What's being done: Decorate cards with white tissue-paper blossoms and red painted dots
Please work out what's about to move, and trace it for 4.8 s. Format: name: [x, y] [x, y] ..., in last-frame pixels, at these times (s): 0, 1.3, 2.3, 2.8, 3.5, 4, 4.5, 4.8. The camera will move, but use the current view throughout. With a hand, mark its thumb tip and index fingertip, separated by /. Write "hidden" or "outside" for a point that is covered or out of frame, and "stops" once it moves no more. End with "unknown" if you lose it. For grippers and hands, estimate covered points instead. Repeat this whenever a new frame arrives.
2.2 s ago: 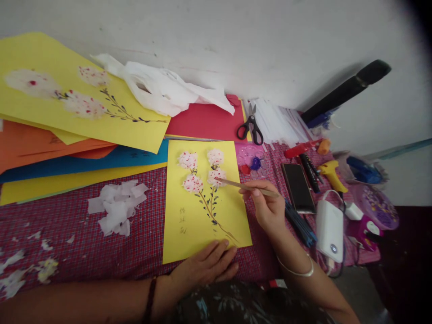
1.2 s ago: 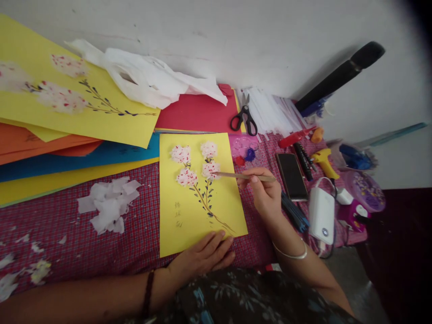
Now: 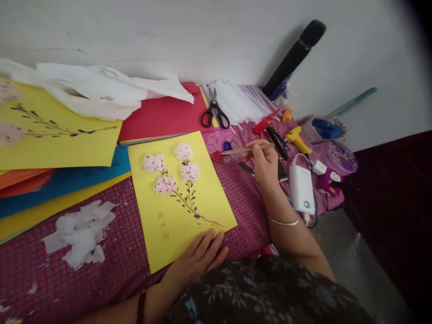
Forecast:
thin wooden paintbrush: [246, 149] [217, 175] [208, 173] [207, 164] [219, 156] [217, 158] [221, 157] [223, 156]
right hand: [254, 142]/[248, 147] [222, 173]/[215, 174] [213, 178]/[203, 174] [206, 163]/[205, 168] [226, 151]/[220, 157] [223, 151]/[218, 157] [225, 151]/[220, 156] [227, 151]/[222, 155]

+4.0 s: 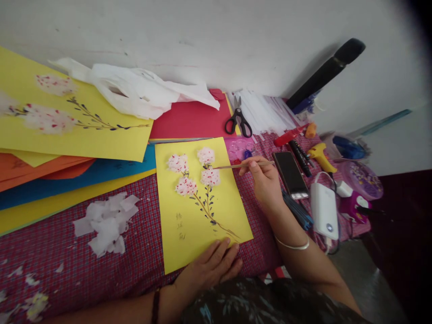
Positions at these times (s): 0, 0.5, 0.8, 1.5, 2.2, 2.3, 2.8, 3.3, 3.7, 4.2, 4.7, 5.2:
thin wooden paintbrush: [242, 166] [245, 165] [248, 165] [250, 166] [245, 169] [256, 166] [273, 159] [261, 165] [249, 172] [246, 174] [244, 174] [247, 177]
left hand: [228, 269]/[238, 258] [226, 269]/[238, 258] [226, 269]/[238, 258] [226, 270]/[238, 259] [227, 270]/[238, 258] [227, 270]/[238, 259] [226, 273]/[235, 259] [226, 278]/[239, 262] [229, 281]/[239, 261] [228, 278]/[239, 260] [227, 278]/[238, 259] [230, 282]/[240, 262]
right hand: [250, 160]/[243, 164] [250, 160]/[243, 164] [254, 160]/[246, 163] [258, 161]/[250, 164] [251, 164]/[243, 167] [262, 161]/[254, 164] [277, 152]/[268, 158] [272, 157]/[264, 163] [255, 166]/[248, 168] [251, 168]/[245, 170] stops

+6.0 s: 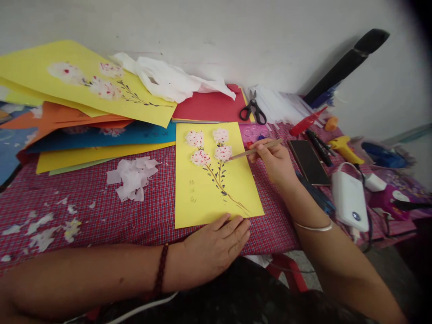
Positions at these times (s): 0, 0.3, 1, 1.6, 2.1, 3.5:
thin wooden paintbrush: [255, 150] [257, 147] [263, 145] [266, 147] [253, 151] [265, 144]
left hand: [237, 251]/[249, 234] [234, 251]/[248, 233] [227, 248]/[244, 234] [233, 250]/[247, 234] [235, 251]/[249, 235] [236, 254]/[250, 235]
right hand: [257, 142]/[252, 148] [262, 139]/[255, 146] [272, 135]/[261, 143] [278, 132]/[268, 146] [259, 143]/[250, 151] [276, 132]/[264, 143]

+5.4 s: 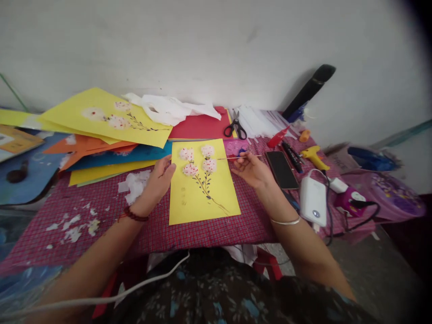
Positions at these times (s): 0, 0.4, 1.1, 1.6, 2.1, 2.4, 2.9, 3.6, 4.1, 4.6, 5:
thin wooden paintbrush: [240, 157] [240, 161] [238, 163] [234, 161] [257, 144] [255, 146] [232, 153] [204, 166] stops
left hand: [175, 163]/[173, 154] [177, 164]/[175, 157] [179, 167]/[182, 164] [178, 167]/[181, 164] [176, 166]/[177, 164] [176, 166]/[177, 164] [178, 166]/[177, 164] [177, 168]/[178, 169] stops
right hand: [246, 149]/[244, 154] [247, 153]/[244, 158] [245, 156]/[243, 161] [242, 156]/[235, 159] [260, 134]/[257, 143] [254, 141]/[252, 148] [241, 145]/[236, 152] [205, 165]/[202, 169] [208, 165]/[204, 167] [208, 165]/[204, 170] [206, 166]/[203, 171]

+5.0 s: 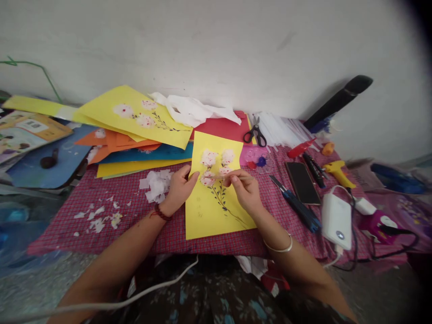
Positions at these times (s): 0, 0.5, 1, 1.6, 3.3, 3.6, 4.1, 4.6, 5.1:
thin wooden paintbrush: [229, 176] [234, 173] [233, 174] [238, 172] [235, 173] [229, 177] [235, 177] [265, 167] [286, 159]
yellow card with four tissue blossoms: [218, 187] [218, 188] [218, 188] [219, 185] [220, 184] [220, 185] [219, 186] [219, 191] [214, 196]
left hand: [199, 174]/[196, 177] [199, 174]/[197, 175] [198, 174]/[196, 177] [198, 173]/[197, 174] [199, 174]/[196, 177] [200, 174]/[193, 182] [200, 174]/[198, 175] [195, 169]/[191, 160] [197, 172]/[192, 160]
right hand: [231, 175]/[226, 179] [237, 172]/[232, 176] [237, 172]/[231, 176] [244, 170]/[236, 169] [241, 172]/[235, 179] [235, 176]/[231, 183] [239, 172]/[232, 176] [278, 155]/[265, 163] [298, 151]/[284, 157]

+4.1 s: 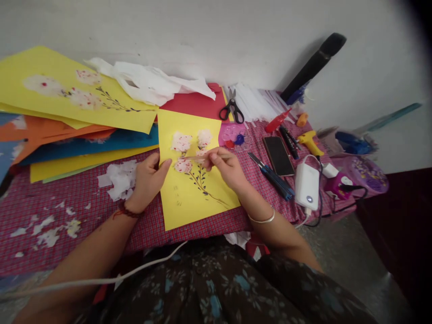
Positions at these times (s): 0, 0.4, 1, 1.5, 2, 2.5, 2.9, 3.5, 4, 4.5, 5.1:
thin wooden paintbrush: [208, 157] [241, 142] [262, 132] [255, 133] [249, 135] [230, 141] [261, 132] [254, 135] [218, 137] [215, 141] [213, 144]
yellow card with four tissue blossoms: [195, 170] [196, 175] [191, 181] [189, 171] [189, 168] [191, 169] [191, 172] [191, 171] [200, 174] stops
left hand: [171, 160]/[169, 161] [165, 155]/[159, 144] [167, 157]/[160, 145] [160, 152]/[156, 148] [158, 153]/[156, 150] [160, 155]/[161, 156] [163, 159]/[160, 152] [165, 150]/[169, 154] [168, 157]/[166, 169] [170, 159]/[170, 170] [170, 159]/[171, 169]
right hand: [211, 152]/[206, 157] [253, 128]/[241, 138] [274, 121]/[260, 130] [267, 124]/[255, 130] [259, 126]/[249, 134] [238, 139]/[233, 138] [267, 123]/[258, 131] [256, 126]/[251, 135] [224, 131]/[219, 136] [221, 135]/[217, 139] [217, 140]/[212, 143]

